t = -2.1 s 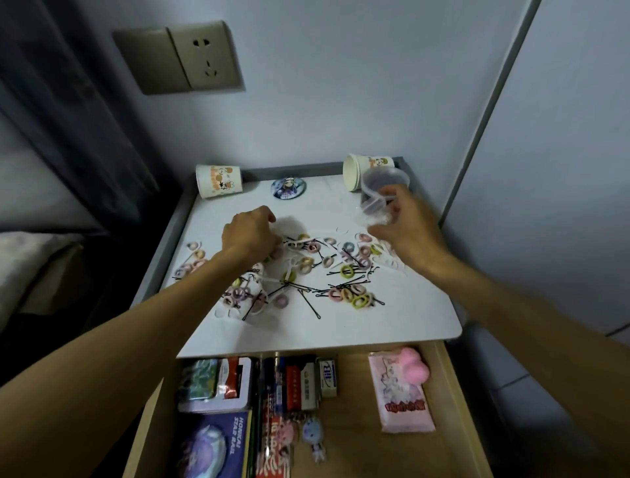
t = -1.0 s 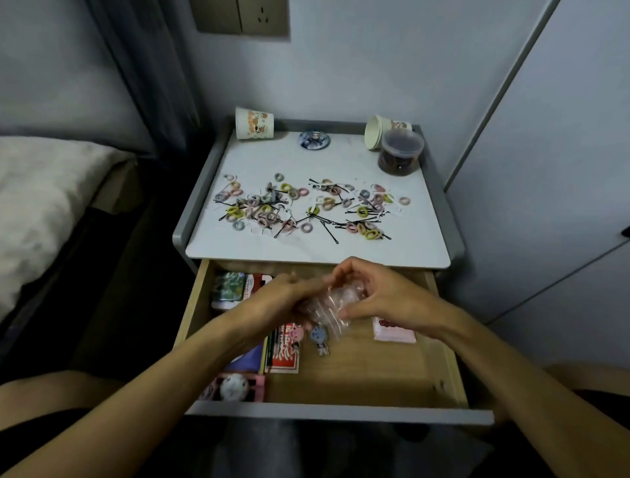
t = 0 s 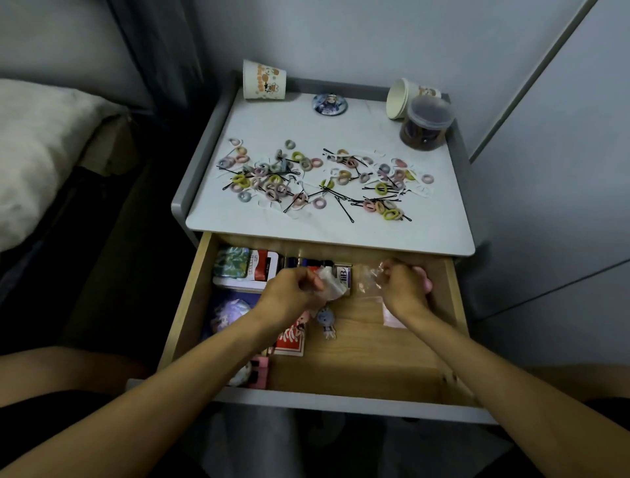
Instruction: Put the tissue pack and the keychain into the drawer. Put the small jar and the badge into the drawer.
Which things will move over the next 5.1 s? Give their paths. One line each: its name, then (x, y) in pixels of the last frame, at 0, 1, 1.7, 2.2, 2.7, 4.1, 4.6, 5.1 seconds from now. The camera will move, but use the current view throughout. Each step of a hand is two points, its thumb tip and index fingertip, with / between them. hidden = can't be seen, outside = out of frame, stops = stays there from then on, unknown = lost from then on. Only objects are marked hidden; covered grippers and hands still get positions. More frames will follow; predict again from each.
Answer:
small clear plastic bag: (332, 284) (341, 307) (362, 281) stops
small lidded plastic jar: (426, 122) (426, 122) (426, 122) (426, 122) (422, 117) (325, 220) (244, 294) (228, 313)
round blue anime badge: (330, 103) (330, 103) (330, 103) (330, 103) (330, 103) (287, 205) (203, 255) (198, 265)
left hand: (320, 299)/(322, 292) (334, 288)/(330, 291) (318, 287)/(319, 280) (345, 222)/(347, 223) (350, 115)/(339, 109) (288, 188)/(313, 207) (196, 242)/(207, 253) (193, 255)/(198, 259)
right hand: (381, 277)/(379, 275) (341, 291)/(348, 282) (368, 279)/(362, 270) (397, 231)/(388, 216) (405, 127)/(441, 96) (293, 251)/(327, 171) (242, 299)/(248, 294) (227, 307)/(238, 292)

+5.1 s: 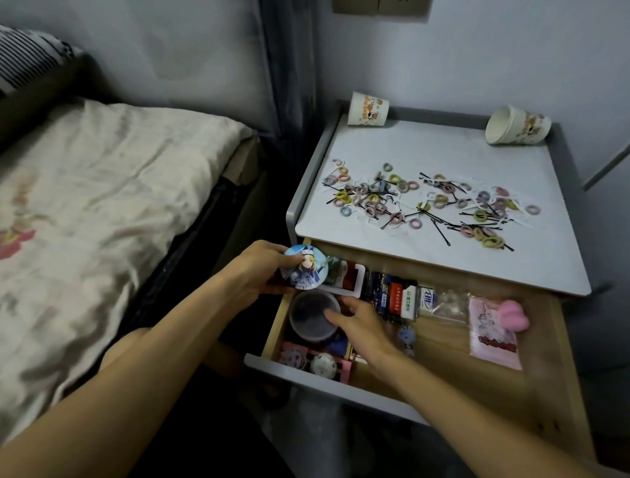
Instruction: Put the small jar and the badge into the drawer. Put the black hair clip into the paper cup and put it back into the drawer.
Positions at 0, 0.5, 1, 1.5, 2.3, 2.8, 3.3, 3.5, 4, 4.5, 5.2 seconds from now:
small lidded plastic jar: (314, 315) (314, 315) (320, 329) stops
round blue anime badge: (305, 267) (305, 273) (316, 288) (309, 309) (324, 310) stops
printed paper cup: (499, 125) (499, 125) (499, 125) (499, 125) (499, 126) (499, 126) (468, 137) (462, 134) (446, 118) (426, 194) (424, 227)
printed paper cup: (520, 126) (520, 126) (520, 126) (520, 126) (520, 126) (516, 126) (485, 139) (484, 136) (515, 122) (529, 121) (529, 121)
left hand: (303, 258)/(306, 262) (304, 265)/(305, 268) (311, 277)/(312, 279) (300, 257)/(299, 258) (348, 223)/(348, 225) (458, 140)/(465, 145) (481, 121)/(478, 135) (471, 116)/(467, 131) (438, 102)/(437, 107) (456, 178)/(414, 148) (457, 221)/(426, 183)
right hand: (322, 308)/(329, 297) (329, 300)/(326, 299) (304, 305)/(309, 258) (303, 330)/(305, 275) (390, 247)/(388, 224) (513, 155)/(529, 107) (475, 158)/(480, 120) (475, 158)/(480, 118) (500, 147)/(508, 91) (422, 229)/(430, 177) (488, 217)/(484, 208)

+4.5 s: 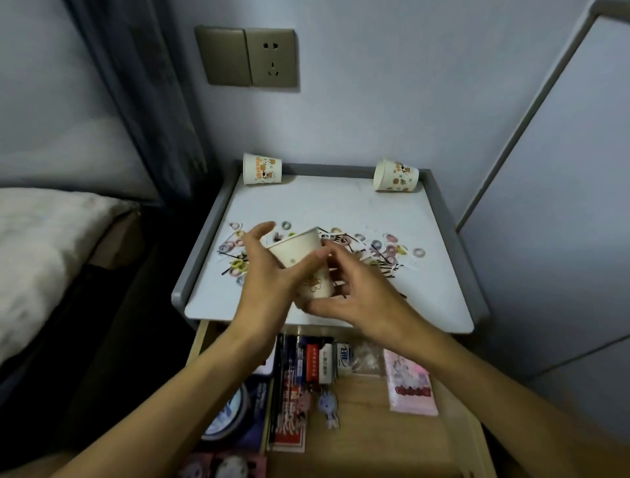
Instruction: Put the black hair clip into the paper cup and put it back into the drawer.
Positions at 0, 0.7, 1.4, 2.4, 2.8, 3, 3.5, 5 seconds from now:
printed paper cup: (306, 263) (314, 290) (315, 293) (319, 295) (321, 296) (320, 296) (320, 296) (315, 284)
black hair clips: hidden hidden hidden (408, 240) (382, 272) (386, 263) (378, 275) (323, 290)
left hand: (322, 252)/(282, 221) (339, 287)/(308, 249) (338, 292)/(308, 253) (341, 294)/(312, 256) (343, 297)/(313, 257) (343, 294)/(312, 257) (343, 296)/(314, 258) (341, 311)/(312, 253)
right hand: (300, 307)/(306, 247) (379, 268)/(375, 259) (403, 265)/(389, 257) (407, 237)/(408, 235) (386, 277)/(383, 271) (392, 269)/(388, 267) (383, 275)/(382, 274) (376, 294)/(368, 270)

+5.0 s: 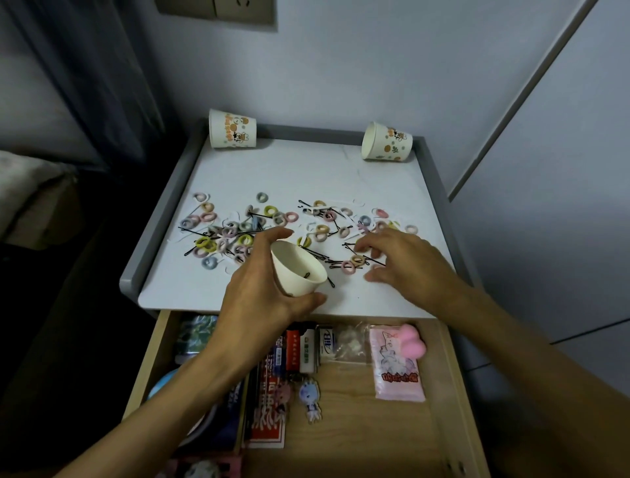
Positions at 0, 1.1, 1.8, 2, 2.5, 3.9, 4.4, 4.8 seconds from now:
printed paper cup: (296, 270) (294, 266) (292, 266) (298, 273) (295, 265) (252, 243) (249, 240) (245, 239)
black hair clips: (306, 275) (305, 271) (300, 272) (300, 271) (301, 270) (264, 244) (261, 241) (256, 241)
black hair clips: hidden (339, 263) (332, 234) (306, 275) hidden hidden hidden hidden
black hair clips: hidden hidden hidden hidden (370, 262) (310, 287) (301, 286) (318, 238)
left hand: (327, 298)/(293, 230) (324, 292)/(290, 226) (320, 294)/(286, 226) (324, 305)/(297, 230) (321, 296)/(291, 222) (295, 270)/(250, 206) (285, 262)/(242, 203) (285, 261)/(239, 201)
right hand: (364, 277)/(356, 249) (342, 259)/(351, 255) (348, 233)/(340, 231) (305, 266)/(298, 262) (389, 256)/(384, 256) (315, 280)/(311, 275) (303, 279)/(300, 274) (322, 246)/(321, 238)

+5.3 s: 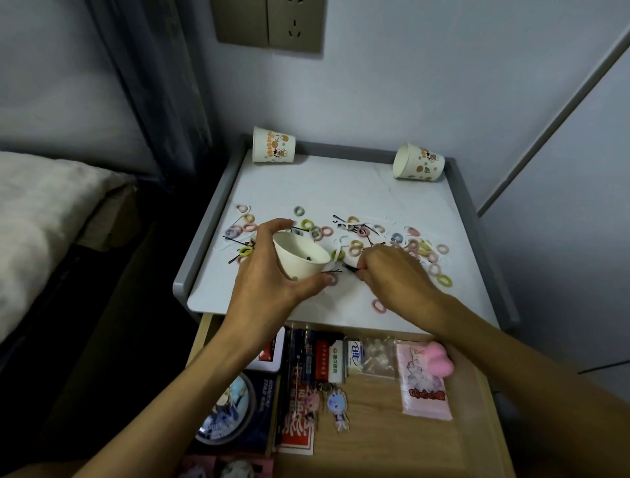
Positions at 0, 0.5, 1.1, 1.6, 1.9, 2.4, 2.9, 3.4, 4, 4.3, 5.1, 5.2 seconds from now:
printed paper cup: (300, 255) (327, 278) stops
black hair clips: (308, 258) (326, 279) (330, 281) stops
black hair clips: hidden hidden hidden (393, 264) (393, 264) (393, 264) (393, 264) (393, 264) (388, 265) (371, 266) (412, 206) (417, 205)
left hand: (335, 278)/(295, 221) (346, 308)/(325, 241) (349, 304)/(323, 242) (352, 303)/(324, 240) (352, 304)/(326, 241) (353, 305)/(327, 241) (353, 303)/(326, 242) (353, 304)/(326, 240) (353, 304)/(326, 241) (356, 305)/(328, 241) (352, 301)/(325, 238) (352, 301)/(325, 238)
right hand: (368, 275)/(374, 281) (352, 271)/(342, 270) (365, 290)/(365, 284) (403, 261)/(405, 254) (407, 253)/(411, 250) (419, 238)/(423, 236) (414, 239)/(418, 237) (424, 233)/(419, 231) (401, 265)/(400, 261) (402, 263)/(393, 267) (399, 225)/(397, 217) (401, 221)/(400, 216)

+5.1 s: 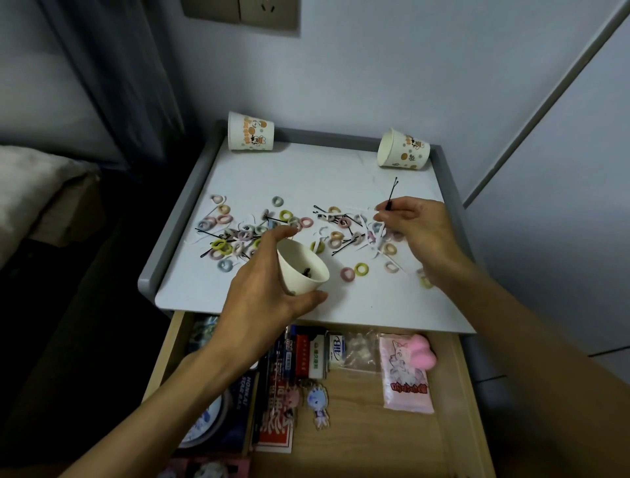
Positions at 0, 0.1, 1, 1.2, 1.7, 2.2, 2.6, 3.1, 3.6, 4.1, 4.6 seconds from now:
printed paper cup: (301, 267) (301, 267) (305, 271) (300, 261) (282, 230) (267, 229) (277, 227) (267, 226) (256, 225) (266, 213) (258, 219)
black hair clips: (306, 272) (306, 272) (307, 277) (303, 268) (285, 236) (270, 235) (281, 232) (271, 233) (261, 231) (270, 217) (261, 223)
black hair clips: (344, 247) (344, 247) (344, 247) (344, 247) (334, 236) (346, 222) (358, 227) (350, 237) (355, 192) (332, 201) (350, 187)
left hand: (327, 296)/(298, 229) (327, 296)/(298, 229) (324, 304)/(300, 227) (320, 295)/(295, 221) (307, 264)/(275, 193) (292, 261)/(261, 192) (300, 260)/(271, 192) (295, 258)/(261, 190) (286, 257)/(250, 188) (294, 244)/(260, 176) (286, 250)/(252, 182)
right hand: (380, 215)/(378, 207) (382, 210)/(380, 205) (340, 243)/(336, 230) (362, 273)/(367, 256) (349, 243)/(352, 232) (371, 235)/(373, 235) (382, 235)/(383, 229) (371, 240)/(370, 243) (373, 200)/(369, 208) (349, 215)/(352, 213) (373, 204)/(374, 201)

